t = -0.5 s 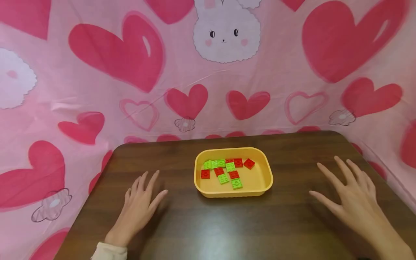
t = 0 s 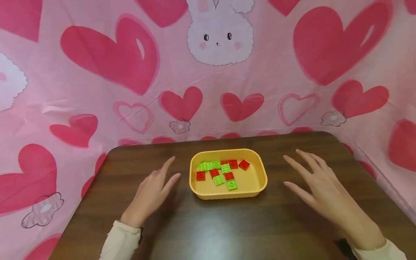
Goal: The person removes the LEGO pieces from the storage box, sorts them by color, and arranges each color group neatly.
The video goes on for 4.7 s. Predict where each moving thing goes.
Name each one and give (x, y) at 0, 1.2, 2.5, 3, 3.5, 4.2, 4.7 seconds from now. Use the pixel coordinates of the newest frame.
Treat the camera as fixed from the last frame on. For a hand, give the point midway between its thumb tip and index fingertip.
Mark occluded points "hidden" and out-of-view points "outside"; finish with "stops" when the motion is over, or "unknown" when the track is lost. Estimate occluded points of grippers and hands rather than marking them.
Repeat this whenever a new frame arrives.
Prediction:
lime green square LEGO piece: (232, 185) (232, 185) (243, 173) (243, 172) (242, 168) (237, 169) (230, 173)
left hand: (176, 168) (197, 169) (197, 167) (197, 166) stops
right hand: (286, 173) (233, 186) (243, 176) (242, 175) (242, 171) (237, 173) (230, 180)

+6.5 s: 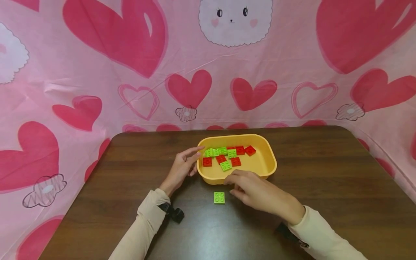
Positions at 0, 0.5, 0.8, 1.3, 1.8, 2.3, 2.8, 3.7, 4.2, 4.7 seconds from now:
right hand: (227, 191) (249, 163) (250, 163) (249, 164) (244, 162) (237, 151) (235, 157) (234, 163) (234, 165) (236, 159)

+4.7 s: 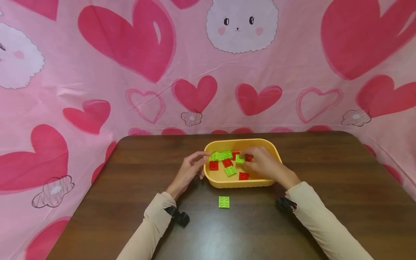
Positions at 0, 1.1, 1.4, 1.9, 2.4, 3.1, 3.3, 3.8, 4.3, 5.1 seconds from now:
lime green square LEGO piece: (240, 159) (245, 172) (244, 179) (237, 197) (238, 201) (234, 202) stops
right hand: (241, 163) (248, 179) (247, 188) (241, 206) (240, 209) (236, 209) (236, 205) (233, 179) (226, 169) (226, 174)

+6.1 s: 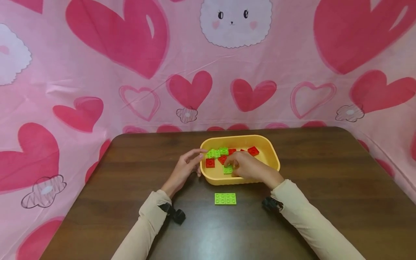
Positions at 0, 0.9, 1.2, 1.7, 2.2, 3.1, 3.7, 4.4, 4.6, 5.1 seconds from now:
lime green square LEGO piece: (228, 170) (229, 168) (229, 164) (231, 164) (235, 170) (241, 194) (244, 198) stops
right hand: (227, 173) (227, 170) (226, 167) (228, 168) (233, 175) (240, 199) (244, 204) (241, 204) (242, 198) (241, 177)

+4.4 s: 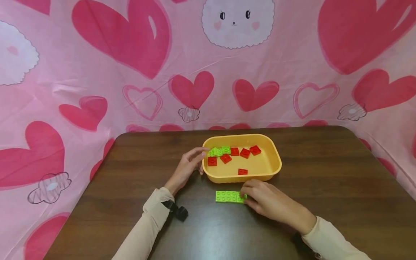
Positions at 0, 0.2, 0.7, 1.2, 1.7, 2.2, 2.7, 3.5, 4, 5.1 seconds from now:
lime green square LEGO piece: (226, 150) (226, 150) (226, 150) (226, 150) (224, 149) (223, 153) (222, 153) (224, 152) (219, 154) (228, 160)
right hand: (242, 202) (243, 197) (243, 176) (232, 154) (225, 149) (226, 157) (221, 154) (227, 155) (219, 156) (224, 155)

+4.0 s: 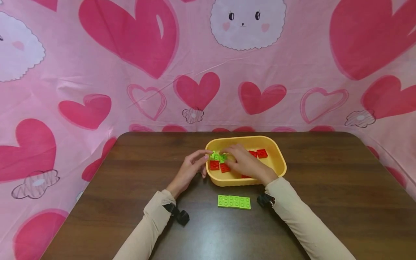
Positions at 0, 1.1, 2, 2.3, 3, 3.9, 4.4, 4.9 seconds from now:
lime green square LEGO piece: (223, 157) (231, 163) (233, 164) (233, 162) (243, 162) (248, 172) (250, 192) (254, 204)
right hand: (223, 159) (228, 158) (234, 163) (233, 163) (244, 166) (251, 176) (250, 195) (256, 208)

